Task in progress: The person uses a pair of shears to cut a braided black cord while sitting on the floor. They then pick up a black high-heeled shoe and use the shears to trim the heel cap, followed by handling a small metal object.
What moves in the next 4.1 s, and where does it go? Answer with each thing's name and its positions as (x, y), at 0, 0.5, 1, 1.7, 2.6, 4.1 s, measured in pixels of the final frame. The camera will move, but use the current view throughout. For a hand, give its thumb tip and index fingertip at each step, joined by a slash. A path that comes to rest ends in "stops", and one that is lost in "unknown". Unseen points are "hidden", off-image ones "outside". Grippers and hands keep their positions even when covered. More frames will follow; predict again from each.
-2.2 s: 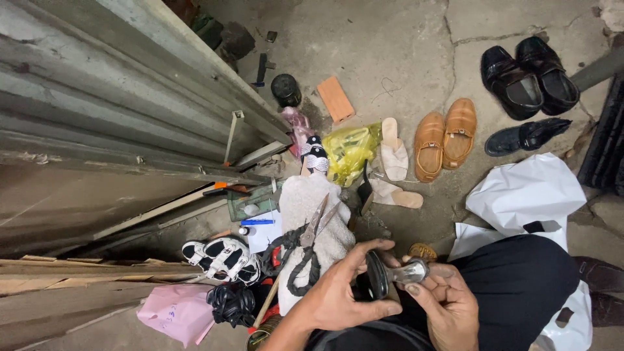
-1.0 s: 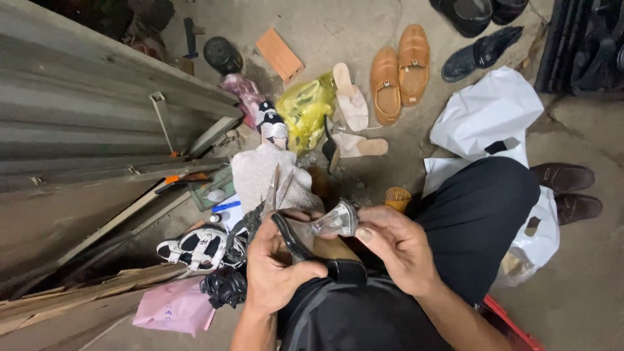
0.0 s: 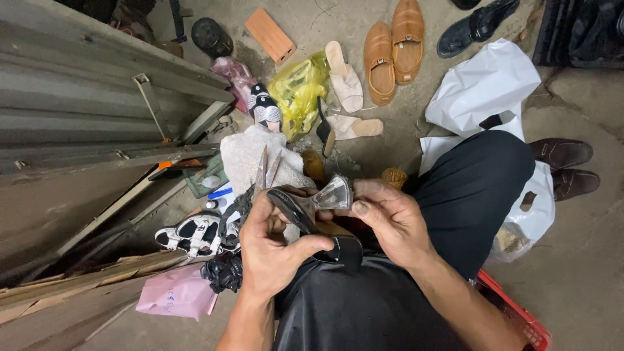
black sandal with clear high heel: (312, 220) (326, 230) (339, 236) (319, 218) (319, 214) (384, 228)
left hand: (333, 243)/(305, 202) (357, 269)/(322, 210) (366, 260)/(333, 218) (335, 236)/(310, 197) (327, 216)/(309, 197) (358, 226)/(340, 186)
right hand: (356, 206)/(345, 192) (361, 210)/(355, 195) (364, 207)/(360, 193) (358, 197)/(353, 191) (347, 210)/(352, 187) (393, 246)/(368, 196)

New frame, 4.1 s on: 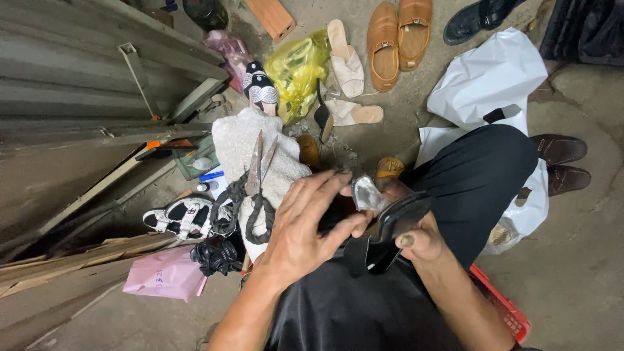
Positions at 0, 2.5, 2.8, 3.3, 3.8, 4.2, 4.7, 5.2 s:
black sandal with clear high heel: (388, 222) (389, 205) (365, 208) (352, 205) (334, 207) (335, 199) (356, 218) (365, 234)
thin silver marking pen with blue tip: hidden hidden hidden hidden hidden (229, 196) (154, 253) (321, 206)
left hand: (363, 220)/(346, 177) (178, 196)/(185, 191) (225, 177)/(223, 176) (236, 167)/(230, 169) (231, 172)/(231, 170) (230, 201)/(216, 190) (185, 231)/(180, 213) (314, 235)/(316, 212)
right hand: (396, 242)/(373, 188) (391, 220)/(384, 167) (360, 224)/(361, 171) (354, 218)/(339, 160) (337, 230)/(330, 167) (334, 221)/(334, 154) (364, 237)/(363, 169) (371, 253)/(373, 180)

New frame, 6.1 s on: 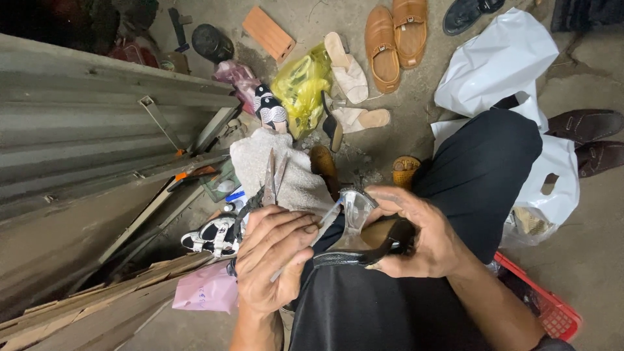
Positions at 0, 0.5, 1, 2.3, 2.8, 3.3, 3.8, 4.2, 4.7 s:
black sandal with clear high heel: (363, 244) (364, 246) (388, 228) (418, 201) (415, 201) (384, 204) (364, 204) (354, 202) (366, 190)
thin silver marking pen with blue tip: (310, 237) (316, 233) (322, 224) (350, 218) (189, 191) (252, 199) hidden hidden hidden
left hand: (315, 254)/(312, 234) (320, 253)/(318, 234) (320, 253)/(318, 235) (354, 245)/(349, 231) (185, 215)/(177, 208) (248, 199)/(250, 196) (251, 181)/(257, 182) (208, 207)/(208, 205) (374, 209)/(328, 162)
right hand: (374, 262)/(365, 192) (377, 265)/(370, 192) (392, 245)/(378, 184) (430, 212)/(385, 170) (416, 219)/(377, 179) (372, 214)/(362, 169) (345, 214)/(347, 169) (359, 217)/(366, 160) (372, 211)/(384, 162)

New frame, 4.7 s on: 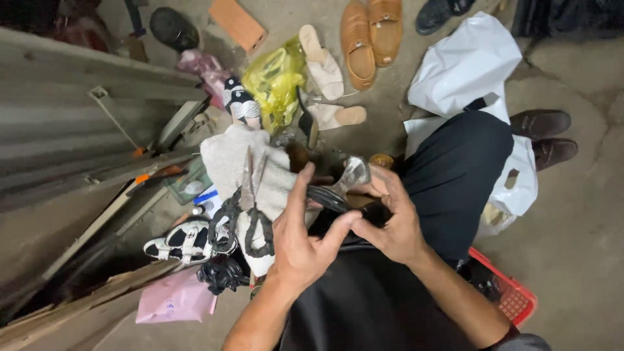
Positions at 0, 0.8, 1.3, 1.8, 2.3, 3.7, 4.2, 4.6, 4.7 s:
black sandal with clear high heel: (343, 197) (321, 144) (360, 143) (348, 150) stops
small black rubber heel cap piece: hidden (420, 140) (416, 131) (403, 130) (369, 173) (368, 196) (366, 198) (366, 203) (366, 205)
large shears with black wrapped handles: (247, 198) (247, 198) (247, 198) (247, 198) (247, 212) (327, 220) (345, 221) (349, 221) (350, 222)
left hand: (355, 218)/(306, 171) (352, 150)/(328, 132) (362, 156)/(353, 135) (290, 171)/(291, 169) (248, 241)/(229, 231) (339, 251)/(328, 217) (337, 267)/(326, 216) (337, 277)/(329, 220) (338, 279)/(330, 219)
right hand: (352, 220)/(362, 169) (434, 149)/(426, 133) (433, 137)/(417, 124) (425, 132)/(400, 128) (391, 175)/(371, 164) (370, 200)/(364, 188) (369, 204)/(364, 206) (370, 212)/(364, 216) (371, 214)/(364, 216)

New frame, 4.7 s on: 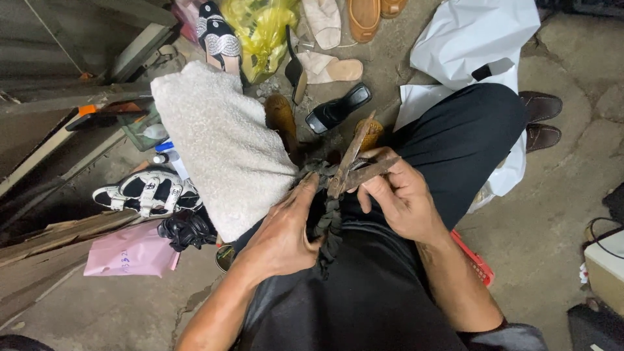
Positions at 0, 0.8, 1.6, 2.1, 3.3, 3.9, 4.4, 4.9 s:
small black rubber heel cap piece: (364, 163) (370, 173) (383, 168) (379, 176) hidden (378, 189) (384, 159) (378, 156)
large shears with black wrapped handles: (337, 183) (340, 188) (333, 180) (344, 190) (345, 196) (345, 190) (326, 185) (334, 188)
left hand: (320, 243)/(317, 177) (320, 234)/(323, 182) (317, 225)/(318, 170) (321, 239)/(325, 181) (317, 236)/(329, 189) (324, 223)/(335, 187) (321, 220)/(316, 178) (317, 230)/(317, 185)
right hand: (368, 173)/(359, 175) (368, 183)/(358, 173) (380, 171)/(371, 167) (374, 182)/(370, 183) (376, 188)/(371, 192) (367, 191)/(365, 190) (378, 169)/(380, 155) (381, 164)/(372, 160)

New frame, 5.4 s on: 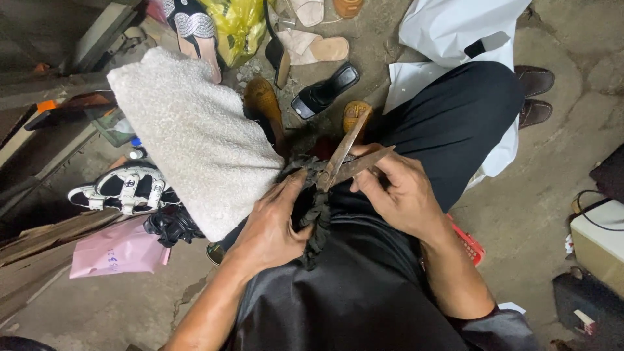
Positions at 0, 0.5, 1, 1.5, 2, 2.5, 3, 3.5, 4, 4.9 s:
small black rubber heel cap piece: (359, 161) (367, 154) (365, 166) (368, 172) (371, 178) (373, 184) (363, 179) (373, 140) (365, 146) (344, 137)
large shears with black wrapped handles: (327, 178) (331, 182) (331, 181) (332, 183) (333, 184) (331, 186) (330, 173) (295, 164) (322, 175) (193, 164)
left hand: (308, 229)/(307, 174) (313, 227)/(313, 174) (310, 224)/(309, 166) (302, 224)/(312, 165) (304, 223)/(314, 169) (312, 223)/(319, 173) (319, 204)/(323, 170) (295, 209)/(291, 171) (304, 218)/(306, 167) (204, 209)/(177, 185)
right hand: (359, 170)/(350, 161) (368, 166)/(363, 171) (369, 163)/(355, 158) (370, 164)/(361, 170) (371, 167)/(358, 162) (363, 165)/(358, 171) (360, 166)/(347, 161) (367, 148)/(368, 138) (362, 148)/(359, 145) (346, 138)/(341, 148)

